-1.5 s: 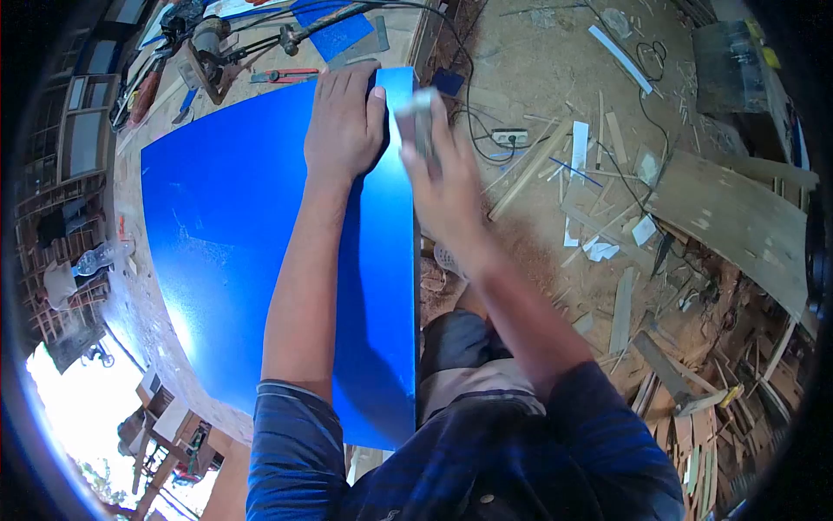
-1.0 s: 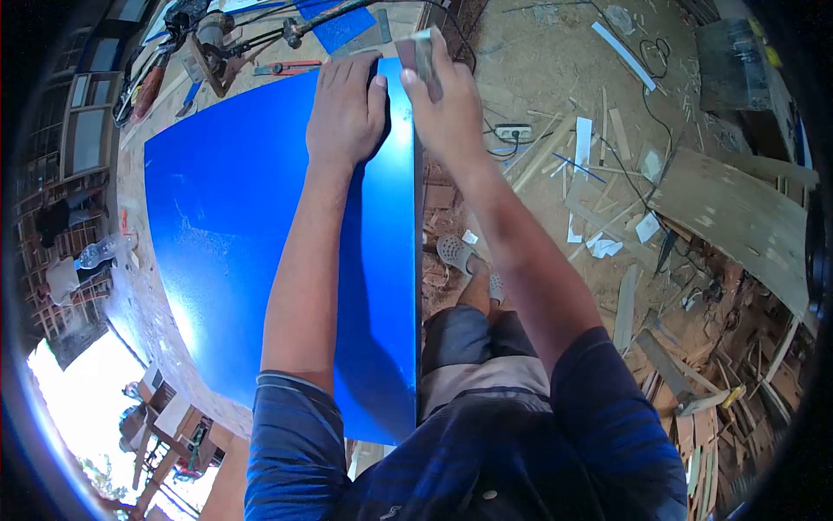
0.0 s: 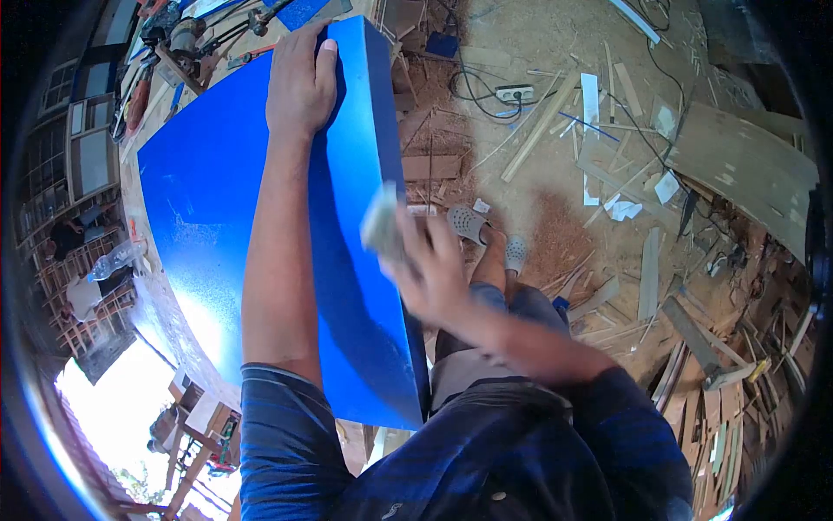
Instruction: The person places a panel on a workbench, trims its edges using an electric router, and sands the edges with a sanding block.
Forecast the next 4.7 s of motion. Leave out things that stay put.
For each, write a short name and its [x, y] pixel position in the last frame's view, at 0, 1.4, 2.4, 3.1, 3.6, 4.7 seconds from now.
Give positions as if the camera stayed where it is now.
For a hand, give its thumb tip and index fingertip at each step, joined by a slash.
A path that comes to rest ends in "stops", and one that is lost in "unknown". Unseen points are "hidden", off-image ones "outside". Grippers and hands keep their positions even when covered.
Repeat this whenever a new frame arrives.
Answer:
sanding block: [387, 232] [375, 161] [420, 424] [355, 44] [502, 44] [415, 2]
left hand: [330, 41]/[327, 20] [377, 370]/[363, 343] [351, 380]/[341, 362] [421, 390]/[367, 348] [396, 238]/[370, 196] [341, 5]/[339, 8]
right hand: [382, 250]/[394, 188] [369, 183]/[361, 135] [424, 426]/[407, 429] [356, 63]/[335, 14] [484, 36]/[498, 8] outside

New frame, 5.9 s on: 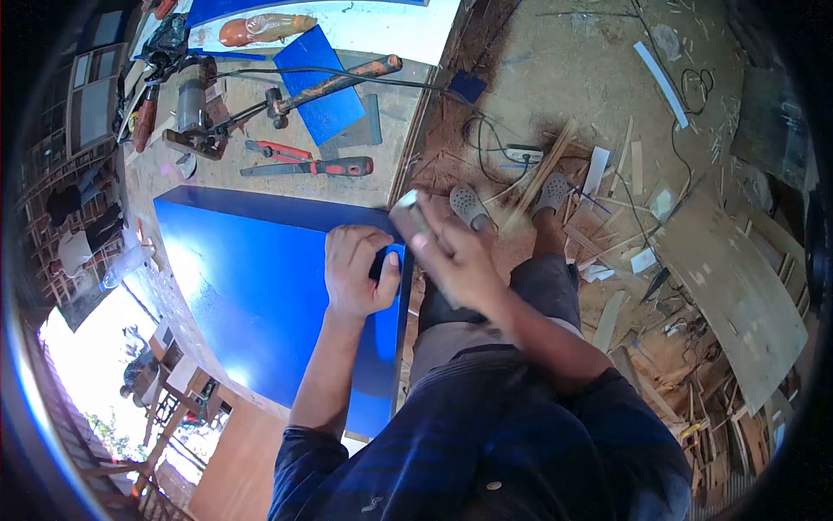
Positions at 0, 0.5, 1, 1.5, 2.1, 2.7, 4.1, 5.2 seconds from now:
sanding block: [420, 232] [423, 231] [417, 237] [432, 229] [461, 228] [511, 238] [373, 254] [165, 208]
left hand: [393, 253]/[387, 241] [396, 253]/[389, 242] [396, 253]/[387, 241] [400, 255]/[386, 242] [415, 246]/[410, 236] [433, 287]/[424, 242] [261, 252]/[225, 243] [262, 252]/[236, 235]
right hand: [425, 229]/[426, 212] [416, 229]/[425, 196] [413, 237]/[421, 233] [417, 227]/[426, 199] [454, 209]/[462, 192] [504, 225]/[510, 207] [385, 265]/[347, 230] [155, 220]/[152, 201]

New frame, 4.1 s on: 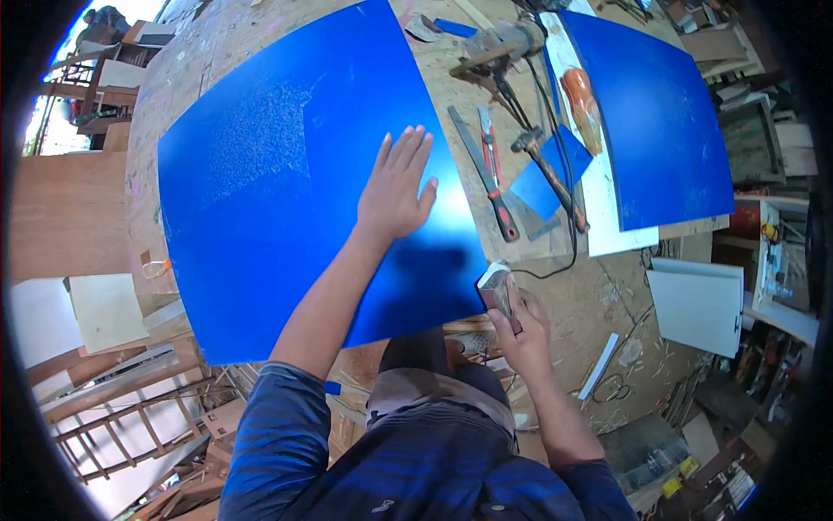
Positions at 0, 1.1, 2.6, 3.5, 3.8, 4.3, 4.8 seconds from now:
sanding block: [498, 296] [401, 22] [524, 284] [495, 264] [495, 279] [471, 200] [417, 57]
left hand: [431, 181]/[426, 135] [434, 182]/[425, 138] [422, 97]/[423, 87] [437, 105]/[433, 97] [429, 79]/[424, 60] [405, 67]/[400, 44] [388, 68]/[379, 34]
right hand: [492, 307]/[507, 269] [382, 10]/outside [516, 296]/[537, 264] [478, 283]/[505, 236] [483, 298]/[508, 249] [461, 211]/[483, 164] [408, 69]/[432, 42]

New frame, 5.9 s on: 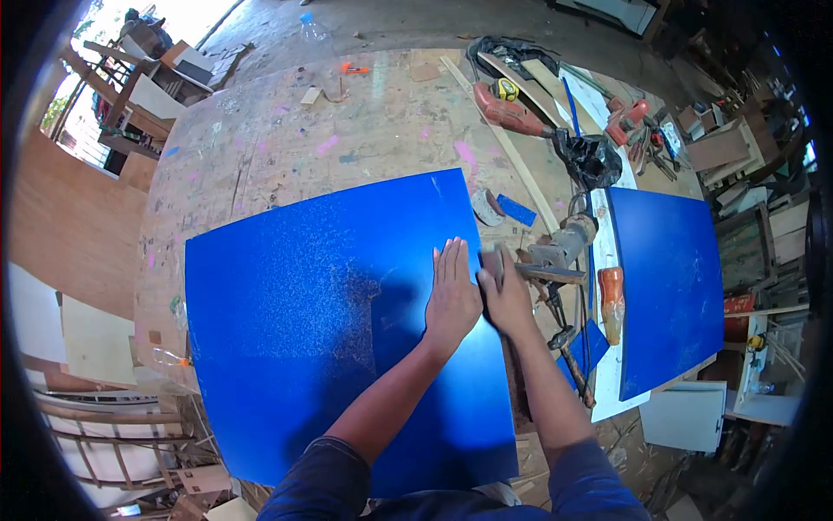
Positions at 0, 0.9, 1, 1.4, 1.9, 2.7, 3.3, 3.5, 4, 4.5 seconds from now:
sanding block: [492, 270] [486, 250] [498, 317] [495, 292] [487, 239] [489, 271] [515, 405] [519, 452] [525, 472] [523, 439]
left hand: [464, 282]/[461, 243] [461, 281]/[461, 241] [461, 281]/[461, 242] [458, 281]/[458, 242] [462, 279]/[463, 242] [479, 273]/[469, 247] [498, 285]/[472, 246] stops
right hand: [479, 266]/[504, 237] [476, 259]/[502, 231] [489, 324]/[516, 289] [487, 299]/[511, 268] [476, 250]/[500, 224] [482, 289]/[507, 260] [504, 427]/[532, 395] [509, 464]/[534, 435] [515, 479]/[537, 451] [516, 454]/[535, 423]

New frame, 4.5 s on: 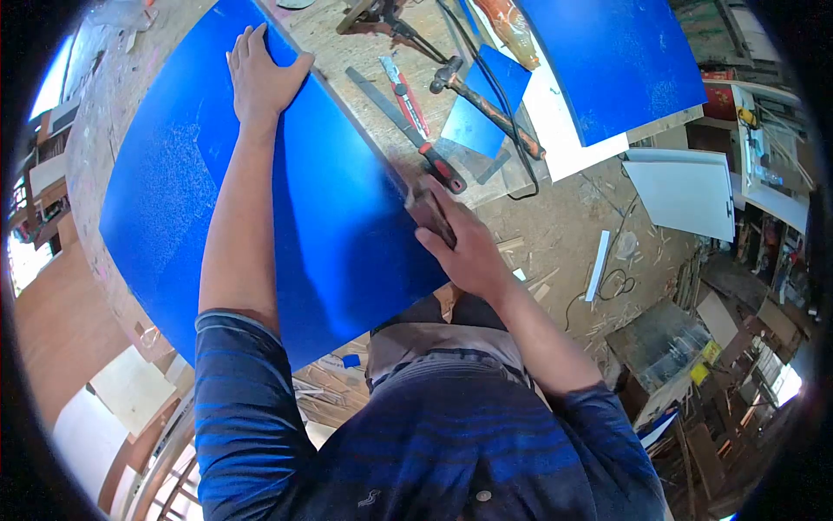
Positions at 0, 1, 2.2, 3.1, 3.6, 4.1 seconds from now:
sanding block: [431, 216] [536, 282] [412, 181] [431, 208] [381, 140] [335, 84]
left hand: [304, 51]/[259, 23] [476, 318]/[492, 283] [282, 68]/[272, 43] [278, 68]/[273, 41] [276, 71]/[271, 43] [272, 73]/[269, 45]
right hand: [429, 241]/[439, 187] [530, 297]/[543, 263] [409, 206]/[404, 156] [431, 239]/[427, 189] [385, 172]/[382, 126] [336, 109]/[340, 72]

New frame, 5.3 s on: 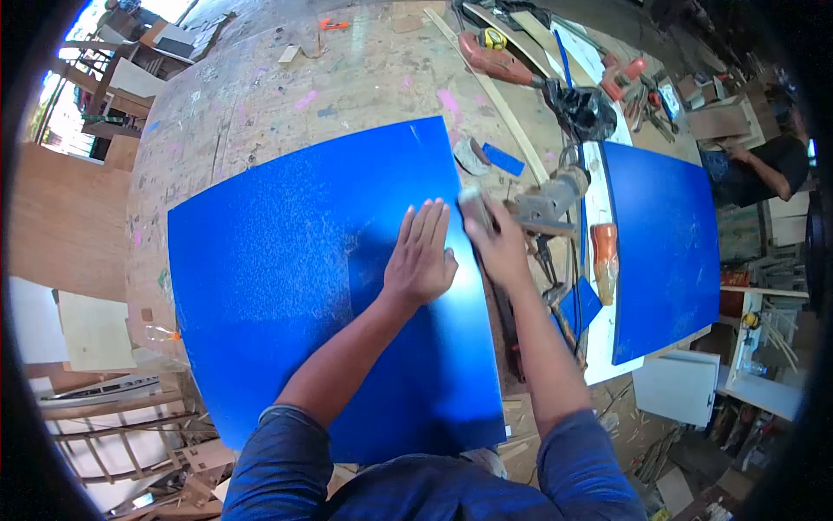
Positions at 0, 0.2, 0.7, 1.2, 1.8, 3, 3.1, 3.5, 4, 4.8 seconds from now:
sanding block: [478, 215] [480, 242] [480, 228] [562, 434] [556, 447] [545, 461] [545, 458] [541, 445] [523, 430] [499, 333]
left hand: [447, 253]/[443, 207] [448, 252]/[441, 205] [447, 252]/[441, 206] [467, 156]/[436, 105] [523, 460]/[548, 422] [474, 235]/[469, 225] [485, 293]/[482, 282] [485, 323]/[492, 312] [493, 388]/[495, 382] [434, 211]/[423, 180]
right hand: [469, 230]/[484, 198] [468, 248]/[484, 215] [470, 243]/[489, 217] [548, 438]/[570, 425] [549, 450]/[572, 433] [539, 459]/[563, 446] [540, 458]/[564, 445] [539, 443]/[559, 425] [518, 430]/[531, 411] [490, 325]/[506, 303]

